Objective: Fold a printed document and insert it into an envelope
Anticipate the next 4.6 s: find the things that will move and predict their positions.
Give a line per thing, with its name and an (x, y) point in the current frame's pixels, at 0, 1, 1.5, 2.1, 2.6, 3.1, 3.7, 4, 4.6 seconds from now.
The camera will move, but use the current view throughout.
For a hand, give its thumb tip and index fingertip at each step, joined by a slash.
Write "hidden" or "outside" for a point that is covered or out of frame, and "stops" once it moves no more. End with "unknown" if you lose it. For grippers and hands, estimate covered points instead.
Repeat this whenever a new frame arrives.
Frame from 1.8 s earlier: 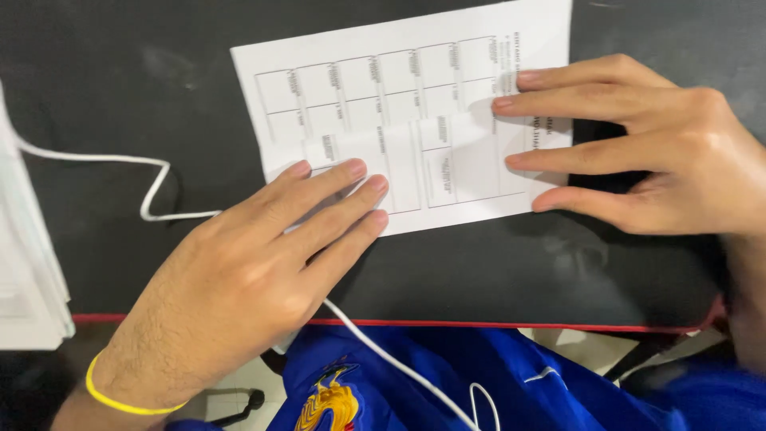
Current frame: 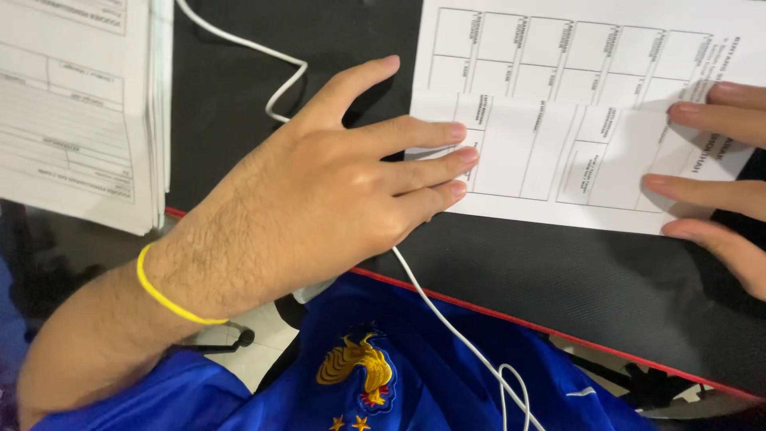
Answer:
white printed form sheet: (569, 110) (589, 111) (582, 109) (592, 116) (596, 112) (596, 113) (598, 116) (594, 116) (582, 115)
left hand: (425, 182)/(459, 189) (490, 189)/(479, 188) (438, 176)/(520, 184) (491, 197)/(521, 161) (457, 186)/(490, 148) (447, 173)/(465, 121) (450, 176)/(463, 110) (450, 182)/(472, 104) (463, 192)/(474, 95)
right hand: (675, 222)/(654, 175) (691, 231)/(695, 142) (675, 225)/(648, 156) (648, 199)/(532, 156) (635, 164)/(534, 144) (625, 170)/(532, 144) (626, 205)/(515, 139) (621, 187)/(511, 141) (677, 179)/(620, 131)

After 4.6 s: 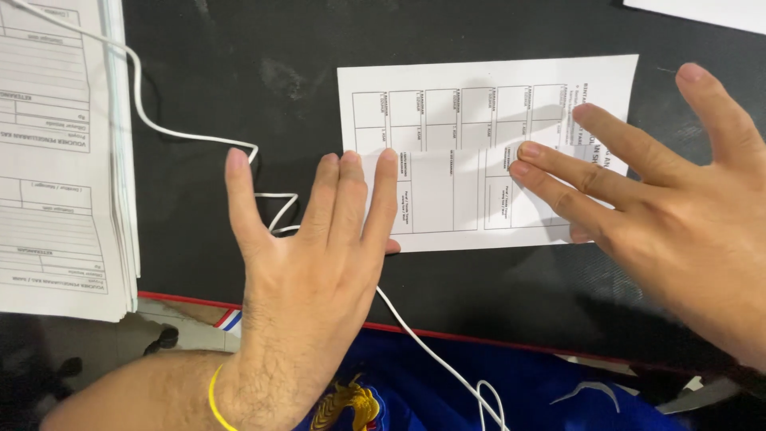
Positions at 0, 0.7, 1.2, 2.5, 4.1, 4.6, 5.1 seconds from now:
white printed form sheet: (481, 151) (483, 156) (475, 156) (480, 147) (483, 139) (490, 155) (566, 168)
left hand: (401, 228)/(386, 150) (404, 238)/(406, 152) (395, 234)/(398, 152) (391, 238)/(374, 148) unknown
right hand: (575, 189)/(515, 159) (594, 233)/(624, 151) (584, 211)/(602, 143) (583, 237)/(599, 142) (605, 92)/(635, 35) (607, 127)/(662, 57) (716, 228)/(688, 224)

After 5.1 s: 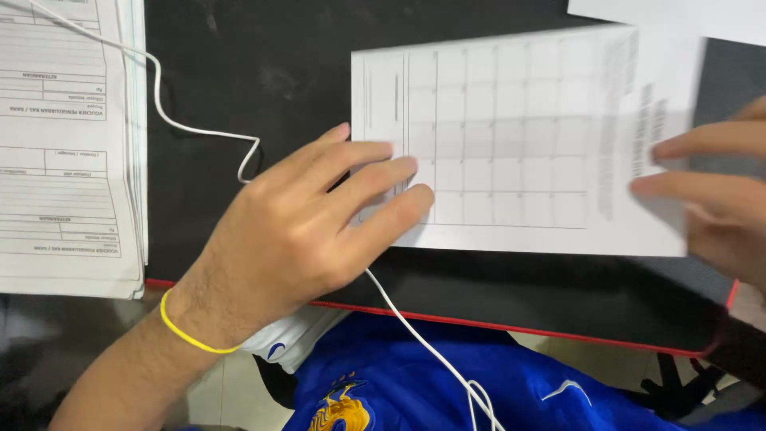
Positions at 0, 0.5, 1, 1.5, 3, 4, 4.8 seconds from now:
white printed form sheet: (524, 146) (493, 150) (504, 152) (527, 137) (642, 116) (650, 107) (635, 99)
left hand: (411, 184)/(406, 202) (395, 150)/(413, 115) (516, 178)/(539, 81) (583, 124)/(595, 77) (664, 195)/(654, 72) (640, 177)/(619, 70) (596, 110)/(569, 50)
right hand: (677, 187)/(648, 185) (598, 156)/(610, 177) (592, 165)/(620, 112) (638, 153)/(662, 89) (699, 124)/(748, 43) (663, 178)/(682, 115) (719, 131)/(746, 100)

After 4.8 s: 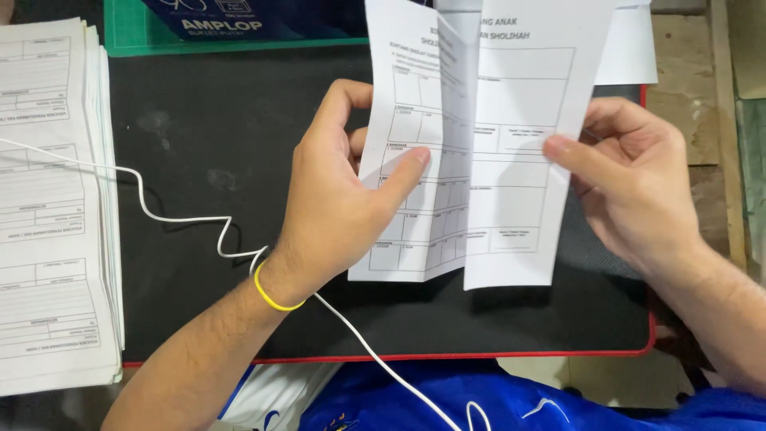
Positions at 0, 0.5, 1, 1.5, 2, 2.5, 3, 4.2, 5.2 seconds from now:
white printed form sheet: (469, 138) (513, 185) (519, 211) (496, 229) (486, 243) (466, 288) (386, 246) (448, 159) (418, 208)
left hand: (424, 154)/(394, 116) (442, 183)/(458, 115) (441, 179)/(468, 121) (453, 198)/(471, 160) (477, 210)/(435, 174) (394, 198)/(391, 139) (315, 172)/(299, 130) (322, 194)/(303, 149) (312, 202)/(298, 178)
right hand: (552, 148)/(565, 121) (542, 108)/outside (535, 80)/(544, 97) (552, 106)/(583, 145) (519, 136)/(613, 142) (410, 164)/(449, 182) (359, 141)/(365, 123) (587, 23)/outside (525, 125)/(533, 120)

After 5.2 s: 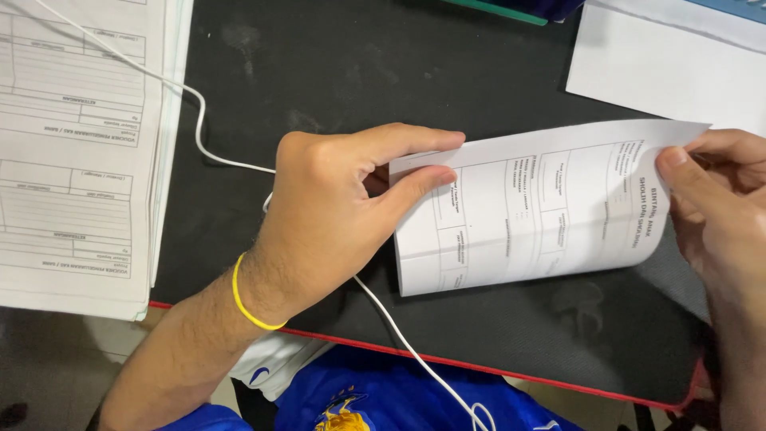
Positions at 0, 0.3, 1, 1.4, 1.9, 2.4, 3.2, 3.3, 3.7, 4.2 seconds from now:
white printed form sheet: (536, 213) (525, 214) (512, 219) (513, 218) (512, 206) (511, 215) (521, 228) (520, 225) (519, 213) (517, 201)
left hand: (454, 178)/(453, 145) (445, 169)/(449, 146) (432, 157)/(437, 150) (447, 157)/(420, 157) (474, 238)/(436, 147) (456, 215)/(429, 171) (436, 292)/(459, 162) unknown
right hand: (669, 154)/(683, 151) (653, 159)/(668, 153) (609, 166)/(631, 127) (610, 165)/(586, 166) (579, 208)/(588, 167) (536, 227)/(594, 181) unknown

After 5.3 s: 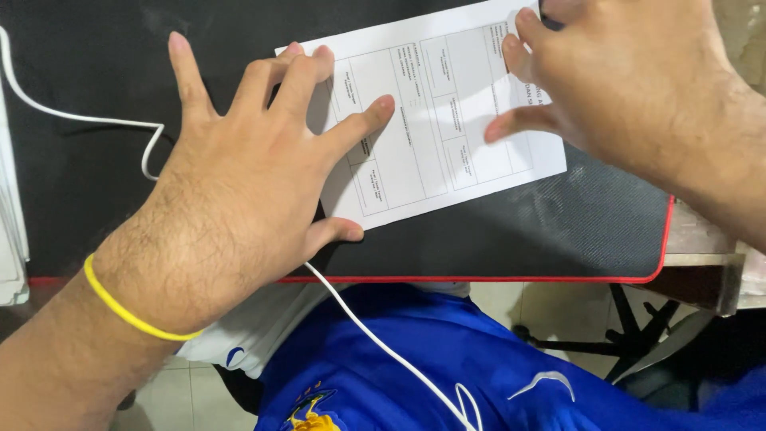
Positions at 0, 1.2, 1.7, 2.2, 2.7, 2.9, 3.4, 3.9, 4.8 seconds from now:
white printed form sheet: (429, 117) (423, 102) (427, 95) (427, 96) (424, 98) (428, 95) (427, 86) (425, 90) (422, 82)
left hand: (352, 236)/(383, 99) (348, 238)/(369, 81) (357, 230)/(358, 71) (356, 144)/(301, 33) (339, 132)/(320, 38) (342, 136)/(314, 24) (314, 87)/outside (324, 81)/(344, 117) (400, 172)/(393, 166)
right hand: (499, 134)/(551, 50) (539, 180)/(519, 30) (537, 176)/(520, 16) (530, 178)/(518, 31) (515, 154)/(516, 25) (508, 126)/(526, 8) (498, 121)/outside (535, 53)/(554, 52) (524, 145)/(505, 92)

